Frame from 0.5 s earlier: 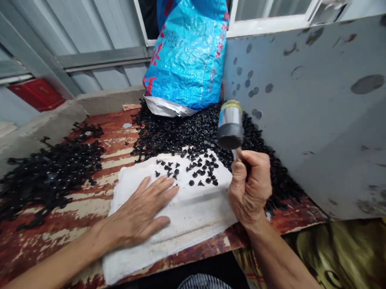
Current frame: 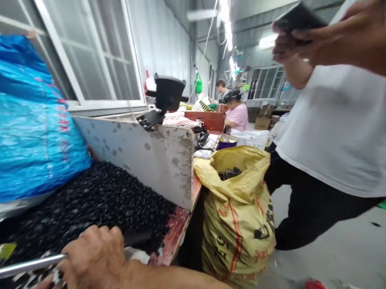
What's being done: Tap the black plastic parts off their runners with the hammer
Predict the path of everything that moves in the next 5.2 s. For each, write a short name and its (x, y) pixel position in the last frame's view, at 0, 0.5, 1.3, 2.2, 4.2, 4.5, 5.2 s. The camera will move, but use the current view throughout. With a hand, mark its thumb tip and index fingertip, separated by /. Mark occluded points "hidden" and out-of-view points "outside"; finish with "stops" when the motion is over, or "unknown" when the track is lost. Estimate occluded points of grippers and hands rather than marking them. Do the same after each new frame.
small hammer with yellow tip: (54, 259) (73, 255) (70, 262) (60, 270) outside outside outside
right hand: (51, 272)/(70, 263) (66, 272)/(76, 260) (77, 263)/(77, 262) (63, 273)/(68, 269) unknown

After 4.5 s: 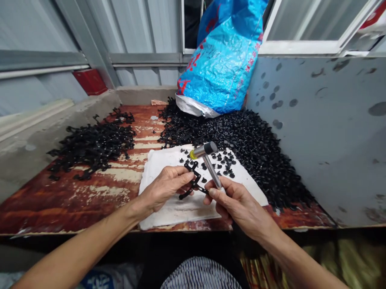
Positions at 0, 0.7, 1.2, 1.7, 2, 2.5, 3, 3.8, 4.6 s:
small hammer with yellow tip: (216, 178) (227, 199) (235, 197) (234, 196) (234, 196) (224, 182) (216, 174) (219, 177) (213, 170)
branched black plastic runner: (194, 181) (180, 185) (181, 183) (181, 183) (181, 183) (180, 181) (181, 181) stops
left hand: (200, 173)/(195, 183) (189, 177)/(187, 182) (189, 172)/(188, 181) (188, 173)/(188, 180) (186, 173)/(187, 180) (186, 173)/(184, 180) (186, 172)/(185, 181) stops
right hand: (207, 188)/(206, 192) (232, 206)/(222, 203) (236, 205)/(229, 204) (238, 205)/(230, 205) (237, 204)/(230, 205) (231, 193)/(219, 174) (229, 186)/(214, 169) (228, 188)/(214, 171) (228, 184)/(209, 164)

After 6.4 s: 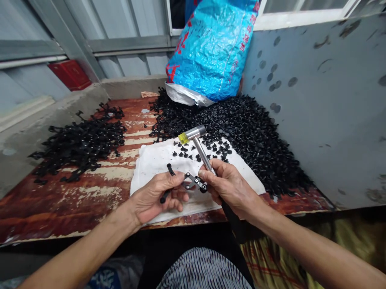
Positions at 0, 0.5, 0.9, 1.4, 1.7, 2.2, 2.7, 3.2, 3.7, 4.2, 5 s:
small hammer with yellow tip: (207, 165) (221, 173) (222, 175) (224, 176) (222, 176) (223, 175) (222, 176) (220, 181) (222, 170) (216, 169) (215, 170)
branched black plastic runner: (183, 181) (184, 179) (186, 178) (187, 179) (187, 179) (186, 182) (187, 182) (187, 182) (167, 163) stops
left hand: (191, 177)/(188, 179) (187, 176)/(182, 177) (190, 174)/(183, 174) (190, 174)/(184, 174) (189, 174)/(184, 173) (190, 176)/(184, 175) (190, 176)/(184, 176) (191, 177)/(186, 177) (174, 156)/(168, 160) (172, 153)/(165, 159) (171, 155)/(165, 160)
right hand: (197, 171)/(202, 178) (220, 180)/(218, 184) (222, 185)/(226, 193) (223, 186)/(226, 194) (223, 185)/(221, 192) (240, 192)/(217, 168) (242, 196)/(218, 171) (241, 198)/(220, 174) (227, 178)/(216, 162) (222, 176)/(211, 163) (222, 179)/(209, 164)

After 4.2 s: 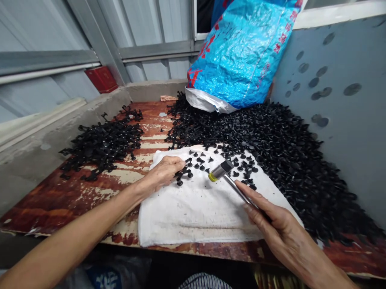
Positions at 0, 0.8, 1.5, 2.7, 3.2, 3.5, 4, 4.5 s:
small hammer with yellow tip: (239, 192) (237, 193) (214, 161) (223, 169) (222, 170) (221, 170) (220, 170) (210, 164)
right hand: (248, 204)/(233, 183) (246, 206)/(230, 184) (224, 172)/(207, 150) (229, 179)/(217, 158) (228, 181)/(218, 162) (228, 180)/(217, 161) (227, 179)/(216, 161) (222, 174)/(205, 156)

